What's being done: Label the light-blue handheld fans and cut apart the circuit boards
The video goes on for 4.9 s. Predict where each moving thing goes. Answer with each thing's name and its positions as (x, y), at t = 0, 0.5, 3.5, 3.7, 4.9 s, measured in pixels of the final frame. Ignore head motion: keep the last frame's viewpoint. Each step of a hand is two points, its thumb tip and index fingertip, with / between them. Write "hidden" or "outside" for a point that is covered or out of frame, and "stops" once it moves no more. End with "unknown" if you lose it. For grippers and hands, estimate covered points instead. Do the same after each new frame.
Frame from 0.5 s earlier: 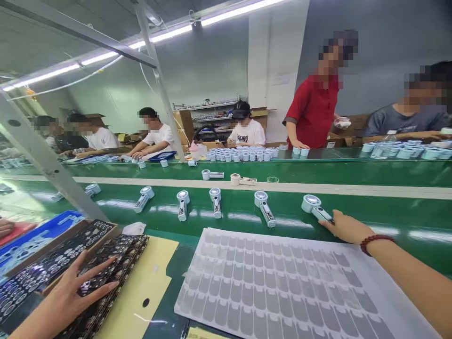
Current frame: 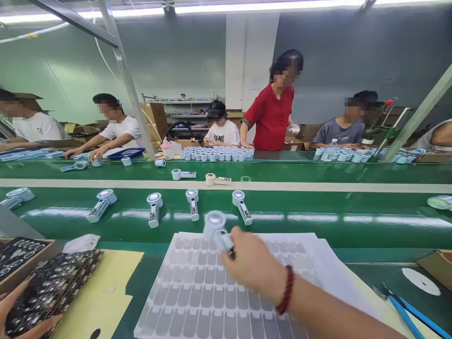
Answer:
light-blue handheld fan: (220, 235) (208, 261) stops
light-blue handheld fan: (242, 206) (245, 206) (233, 259) stops
light-blue handheld fan: (193, 203) (193, 203) (271, 252) stops
right hand: (228, 249)/(232, 246) (241, 212)/(249, 210) (266, 264)/(264, 262) (286, 249)/(281, 238) (298, 242)/(299, 239)

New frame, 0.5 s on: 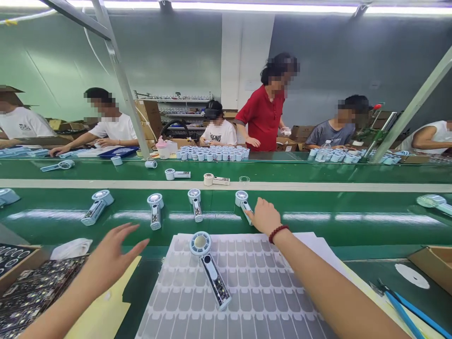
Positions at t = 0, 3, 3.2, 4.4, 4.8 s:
light-blue handheld fan: (245, 206) (237, 260) stops
light-blue handheld fan: (196, 203) (274, 251) stops
right hand: (241, 212)/(249, 210) (268, 264)/(266, 262) (287, 248)/(282, 237) (298, 241)/(298, 238) (298, 241)/(300, 240)

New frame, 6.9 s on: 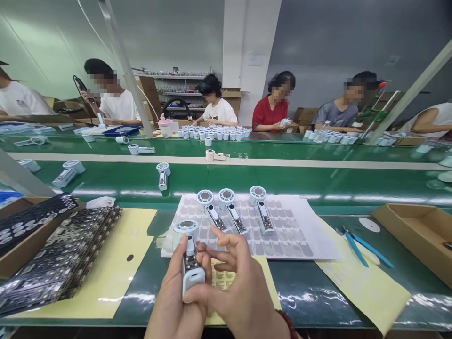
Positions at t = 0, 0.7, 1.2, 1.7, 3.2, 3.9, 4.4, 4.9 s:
light-blue handheld fan: (190, 258) (223, 272) (225, 271) (218, 251) (214, 173) stops
light-blue handheld fan: (163, 176) (163, 176) (163, 176) (163, 176) (188, 164) (176, 173) (172, 238) (185, 255)
left hand: (188, 249)/(198, 243) (245, 274)/(227, 251) (248, 277)/(229, 253) (211, 236)/(213, 230) (204, 167)/(199, 164) (173, 173)/(185, 173) (175, 231)/(187, 223) (190, 240)/(193, 237)
right hand: (188, 289)/(212, 254) (270, 281)/(269, 291) (276, 307)/(278, 316) (226, 283)/(230, 288) (292, 212)/(291, 199) (291, 207)/(293, 198) (291, 203)/(294, 192) (204, 282)/(212, 243)

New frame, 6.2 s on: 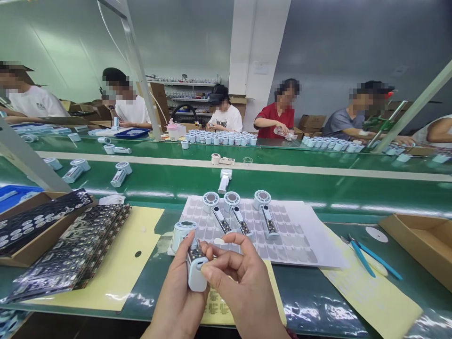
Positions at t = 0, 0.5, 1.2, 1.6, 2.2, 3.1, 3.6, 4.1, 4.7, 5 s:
light-blue handheld fan: (217, 211) (217, 211) (217, 211) (217, 211) (217, 211) (217, 211) (217, 211) (217, 211) (211, 205) (193, 214)
light-blue handheld fan: (192, 253) (194, 252) (208, 262) (214, 265) (219, 266) (213, 241) (200, 194) (201, 177) (213, 178) (213, 178)
left hand: (199, 237)/(200, 242) (200, 239)/(203, 243) (209, 250)/(214, 244) (227, 264)/(223, 257) (234, 276)/(223, 261) (207, 234)/(215, 228) (201, 207)/(202, 196) (201, 173)/(199, 171) (208, 203)/(206, 186) (186, 209)/(196, 200)
right hand: (205, 270)/(221, 244) (206, 268)/(222, 244) (207, 276)/(225, 225) (257, 267)/(257, 265) (258, 263)/(259, 269) (221, 268)/(223, 271) (286, 223)/(281, 215) (301, 228)/(296, 219) (304, 226)/(300, 215) (312, 223)/(311, 214)

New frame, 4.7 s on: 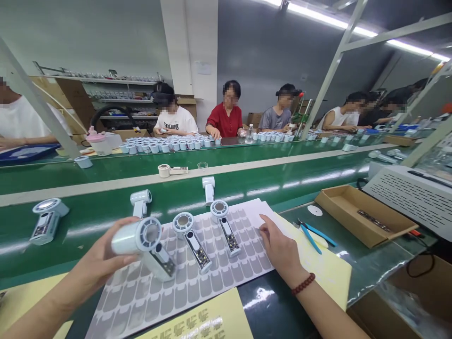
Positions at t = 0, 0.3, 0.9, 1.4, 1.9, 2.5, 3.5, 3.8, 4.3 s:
light-blue handheld fan: (150, 249) (114, 281) (145, 337) outside outside outside (156, 318) (137, 251) (137, 207)
left hand: (144, 249)/(142, 221) (103, 276)/(119, 254) (150, 299)/(159, 297) (145, 306)/(149, 309) (157, 315)/(164, 313) outside/(188, 314) (156, 300)/(167, 280) (154, 272)/(148, 241) (134, 199)/(130, 198)
right hand: (264, 229)/(259, 218) (270, 225)/(268, 214) outside/(171, 316) outside outside/(190, 282) (225, 312)/(223, 324) outside (247, 243)/(244, 233) (269, 244)/(264, 233)

